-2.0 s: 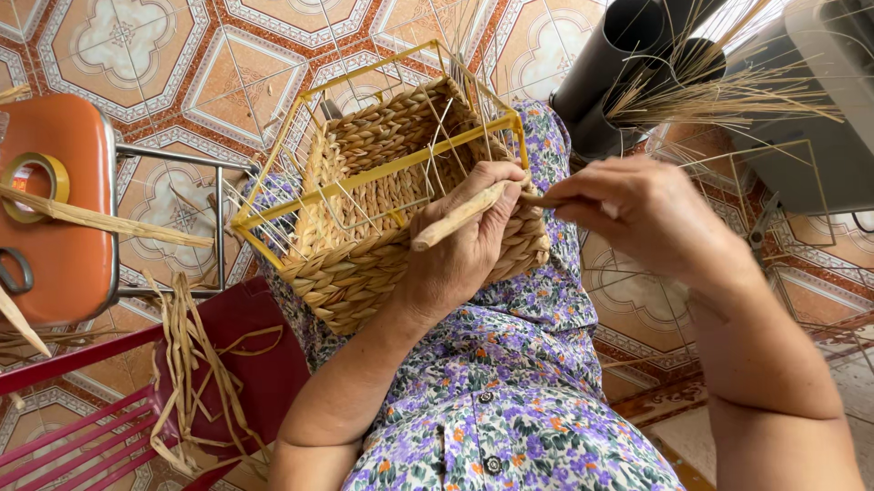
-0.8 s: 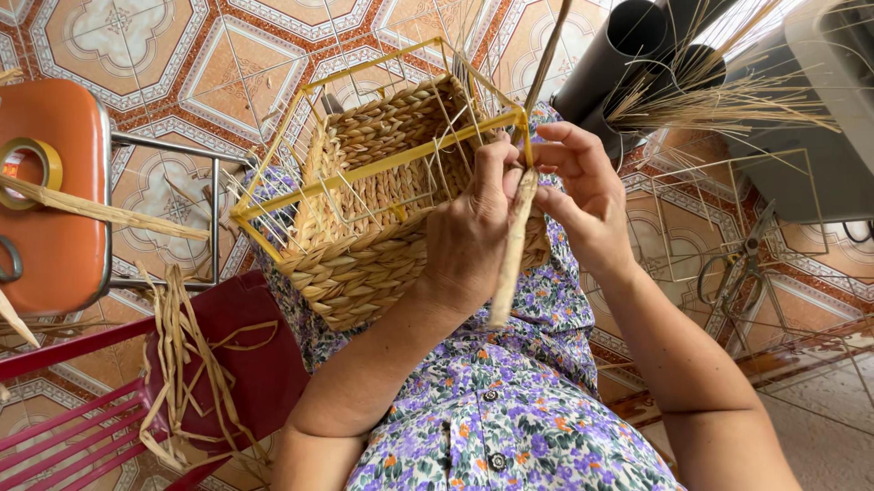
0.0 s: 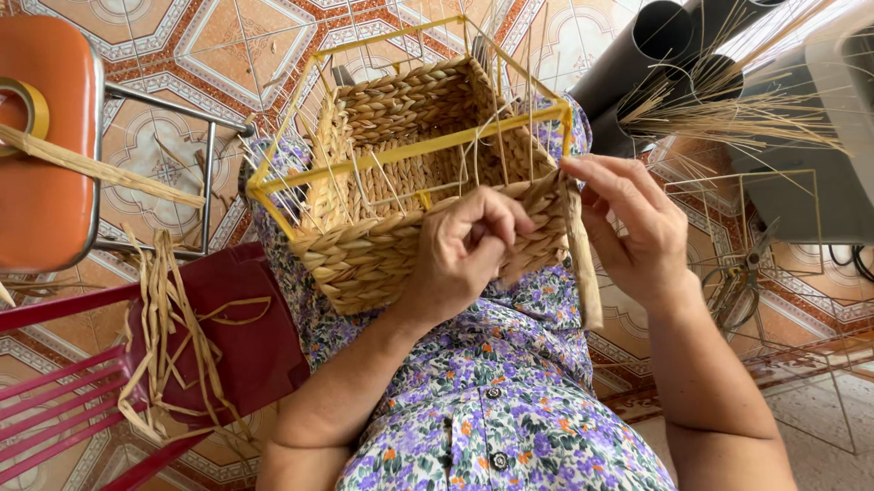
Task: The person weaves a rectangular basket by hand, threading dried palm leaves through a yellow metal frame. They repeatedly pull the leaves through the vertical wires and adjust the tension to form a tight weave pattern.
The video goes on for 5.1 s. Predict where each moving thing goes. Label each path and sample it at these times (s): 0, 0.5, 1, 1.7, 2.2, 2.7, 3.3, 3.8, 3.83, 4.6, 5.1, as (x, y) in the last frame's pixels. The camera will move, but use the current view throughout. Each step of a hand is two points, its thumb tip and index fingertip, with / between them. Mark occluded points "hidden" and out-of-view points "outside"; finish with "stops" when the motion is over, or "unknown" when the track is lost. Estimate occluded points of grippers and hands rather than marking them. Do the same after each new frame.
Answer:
short thick pale leaf strand: (582, 252) (473, 175) (462, 219) (499, 211) (521, 182) (485, 197) (458, 190) (458, 190) (458, 190) (458, 190) (514, 190)
long tan dried leaf strand: hidden hidden hidden hidden hidden hidden (146, 299) (160, 299) (156, 302) (301, 292) (316, 271)
left hand: (510, 232)/(516, 232) (521, 193)/(526, 159) (511, 223)/(500, 182) (489, 226)/(500, 203) (535, 177)/(528, 149) (509, 195)/(490, 184) (169, 285)/(152, 286) (164, 324)/(171, 317) (158, 328)/(167, 318) (456, 307)/(458, 259) (501, 207)/(499, 185)
right hand: (576, 197)/(572, 163) (550, 168)/(552, 155) (546, 175)/(536, 166) (547, 194)/(544, 173) (555, 165)/(557, 161) (573, 168)/(566, 166) (653, 172)/(644, 170) (652, 200)/(652, 186) (648, 202)/(648, 185) (476, 301)/(483, 288) (534, 194)/(544, 190)

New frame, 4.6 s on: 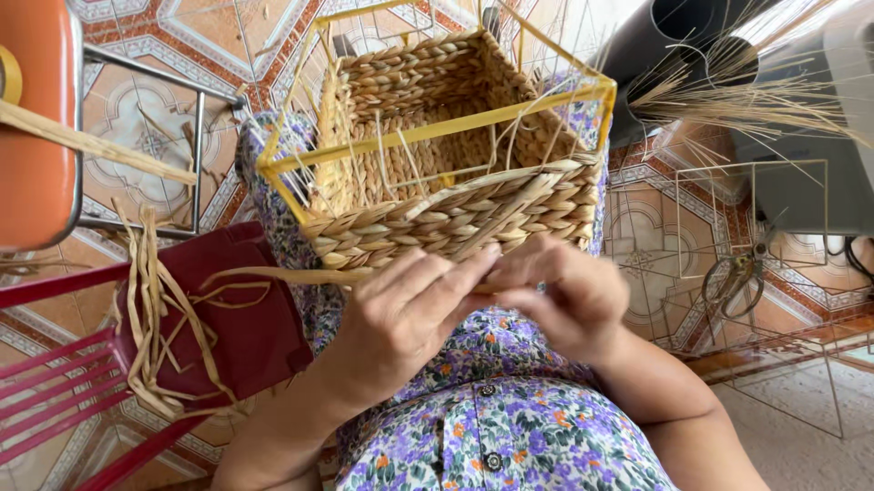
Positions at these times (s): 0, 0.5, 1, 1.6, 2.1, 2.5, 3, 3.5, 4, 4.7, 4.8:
short thick pale leaf strand: (492, 181) (546, 171) (556, 173) (542, 171) (497, 168) (557, 157) (486, 183) (461, 191) (472, 193) (474, 179) (474, 179)
long tan dried leaf strand: (321, 277) (348, 250) (345, 241) (374, 283) (354, 306) (418, 264) (494, 215) (380, 324) (474, 244) (357, 310) (357, 310)
left hand: (483, 294)/(490, 244) (533, 189)/(534, 166) (534, 186)/(527, 172) (503, 206)/(509, 175) (511, 192)/(502, 169) (537, 195)/(532, 182) (485, 218)/(471, 188) (484, 230)/(494, 208) (427, 291)/(421, 270) (197, 283)/(177, 287) (200, 290)/(169, 294)
right hand: (505, 288)/(512, 275) (565, 176)/(577, 171) (557, 217)/(567, 210) (562, 155)/(568, 145) (531, 165)/(538, 156) (545, 161)/(551, 157) (523, 160)/(534, 159) (521, 161)/(536, 154) (536, 160)/(541, 149) (700, 182)/(692, 178) (702, 179)/(692, 177)

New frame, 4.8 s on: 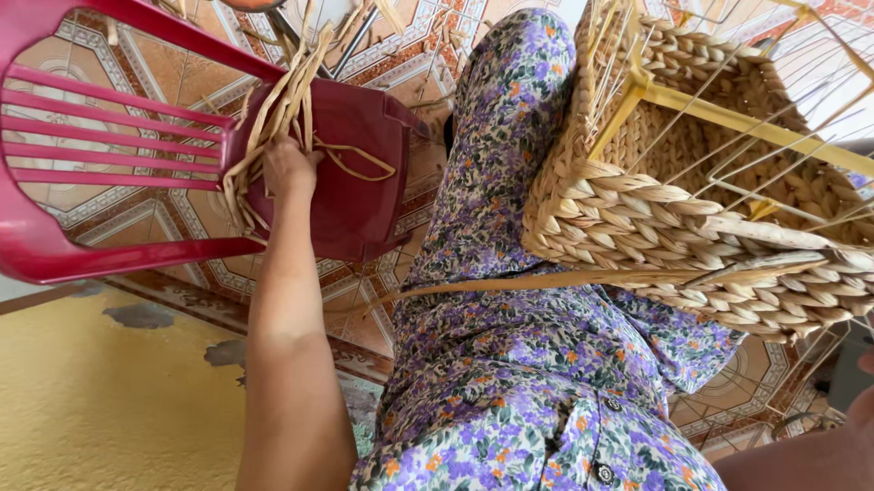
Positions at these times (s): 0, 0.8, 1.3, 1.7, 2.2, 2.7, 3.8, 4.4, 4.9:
woven basket with yellow metal frame: (701, 177) (701, 177) (701, 177) (701, 164) (689, 163) stops
long tan dried leaf strand: (574, 278) (574, 278) (574, 278) hidden hidden hidden (542, 236) (553, 249) (540, 269)
long pale dried leaf strand: (289, 109) (445, 208) (545, 189) (525, 235) (544, 227) (540, 203) (644, 128) (815, 66) (680, 93)
left hand: (319, 140)/(291, 127) (355, 229)/(365, 209) (623, 321)/(672, 285) (722, 286)/(777, 256) (746, 265)/(767, 248) (734, 257)/(768, 231) (735, 242)/(736, 227) (786, 213)/(788, 194) (698, 315)/(716, 309)
right hand: (858, 343)/(847, 334) (686, 317)/(717, 274) (658, 312)/(667, 306) (760, 254)/(796, 241) (727, 286)/(759, 291) (772, 264)/(782, 268) (747, 239)/(776, 238) (758, 241)/(790, 240) (733, 222)/(751, 215)

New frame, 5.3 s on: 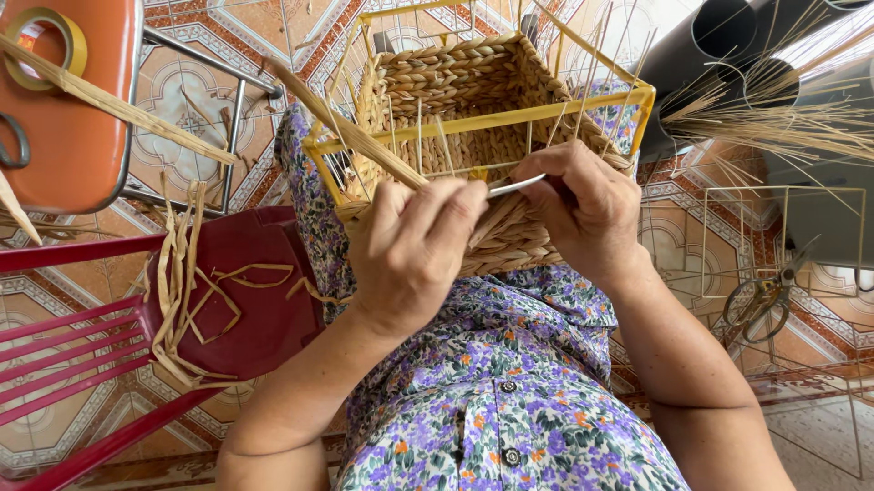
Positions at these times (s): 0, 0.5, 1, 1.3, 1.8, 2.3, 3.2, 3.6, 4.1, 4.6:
woven basket with yellow metal frame: (468, 146) (469, 147) (473, 146) (470, 145) (480, 145) (479, 143) (477, 142) (491, 140) (490, 148) (487, 139)
long tan dried leaf strand: (492, 225) (412, 282) (360, 284) (353, 273) (341, 254) (473, 267) (491, 231) (325, 298) stops
long pale dried leaf strand: (362, 140) (398, 229) (347, 261) (462, 206) (346, 234) (379, 220) (396, 245) (448, 299) (496, 308) (491, 328)
left hand: (486, 200)/(478, 173) (337, 262)/(309, 252) (496, 216)/(509, 178) (445, 222)/(443, 206) (474, 208)/(470, 193) (479, 239)/(477, 210) (496, 208)/(484, 182) (505, 212)/(503, 186) (534, 231)/(520, 198) (537, 237)/(526, 202)
right hand: (523, 181)/(530, 168) (536, 170)/(544, 168) (564, 184)/(565, 174) (493, 205)/(489, 174) (515, 177)/(517, 160) (528, 188)/(511, 171) (553, 201)/(563, 167) (519, 140)/(494, 147) (520, 189)/(504, 196) (523, 154)/(496, 153)

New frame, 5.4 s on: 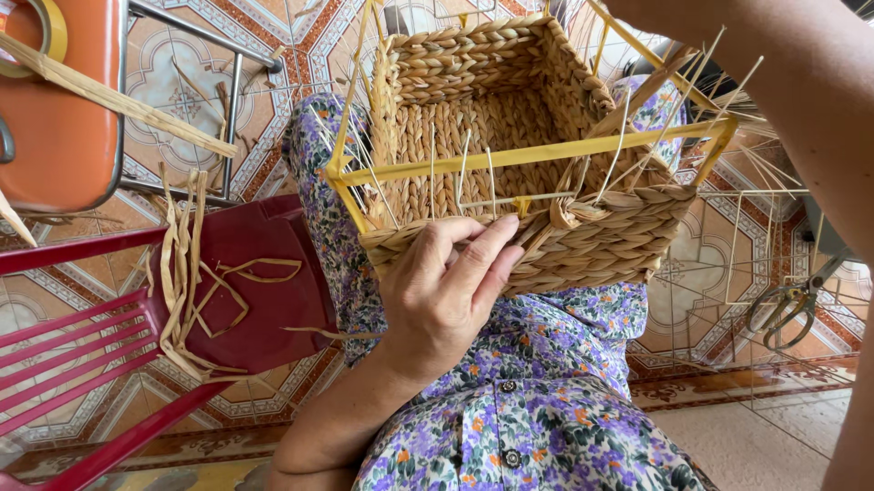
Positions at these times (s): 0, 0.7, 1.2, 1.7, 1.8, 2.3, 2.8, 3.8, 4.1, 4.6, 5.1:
long tan dried leaf strand: (341, 334) (341, 334) (341, 334) (341, 334) (341, 334) (468, 324) (480, 296) (387, 236) (403, 312) (457, 277) (432, 237)
long pale dried leaf strand: (635, 102) (502, 209) (444, 334) (393, 320) (394, 326) (325, 286) (328, 264) (269, 275) (306, 275) (304, 266) (452, 233)
left hand: (518, 249)/(509, 223) (507, 227)/(493, 221) outside (429, 290)/(427, 255) (451, 288)/(449, 246) (350, 277)/(395, 265) (430, 364)/(421, 340) (489, 220)/(485, 182) (516, 223)/(520, 216) (443, 238)/(430, 223) (430, 269)/(419, 242)
right hand: (570, 93)/(561, 86) (511, 213)/(500, 204) (517, 194)/(510, 186) (746, 112)/(791, 69) (675, 181)/(707, 160) (546, 202)/(550, 206) (606, 194)/(602, 183) (520, 196)/(525, 185) (531, 182)/(530, 169) (513, 186)/(523, 188) (501, 237)/(497, 208)

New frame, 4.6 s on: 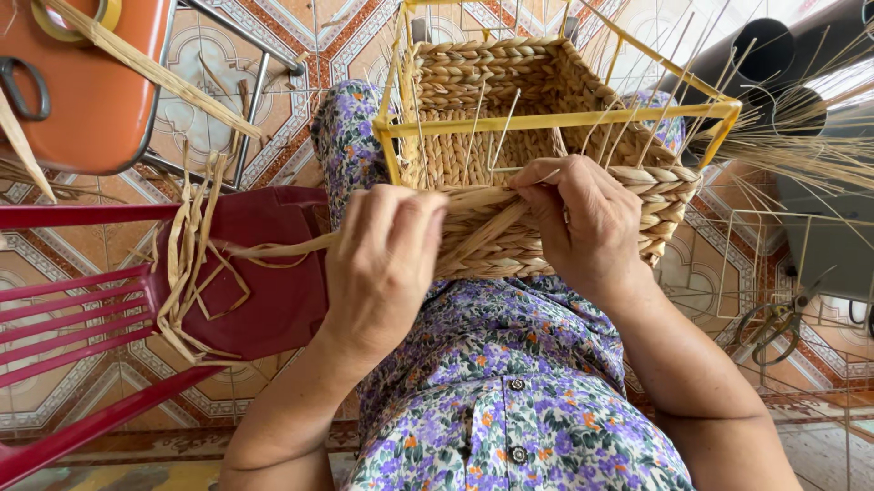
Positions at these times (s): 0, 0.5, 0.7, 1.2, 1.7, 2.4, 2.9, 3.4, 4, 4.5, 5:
long tan dried leaf strand: (478, 239) (456, 201) (442, 201) hidden hidden (479, 234) (423, 204) (336, 218) (415, 207) (392, 208) (252, 212)
long pale dried leaf strand: (314, 245) (463, 221) (442, 219) (400, 74) (451, 258) (313, 278) hidden hidden (431, 253) (423, 225) (363, 184)
left hand: (454, 228)/(444, 209) (441, 253)/(432, 225) (428, 249)/(420, 222) (494, 189)/(490, 168) (503, 202)/(504, 186) (465, 261)/(446, 197) (406, 250)/(386, 218) (478, 192)/(480, 173) (402, 231)/(381, 192) (398, 241)/(395, 214) (441, 187)/(438, 169)
right hand: (526, 178)/(537, 179) (515, 219)/(515, 187) (498, 223)/(494, 186) (518, 183)/(530, 172) (535, 178)/(533, 168) (518, 190)/(525, 180) (474, 203)/(475, 177) (510, 179)/(508, 167) (480, 172)/(487, 176) (451, 227)/(442, 194) (479, 171)/(480, 157)

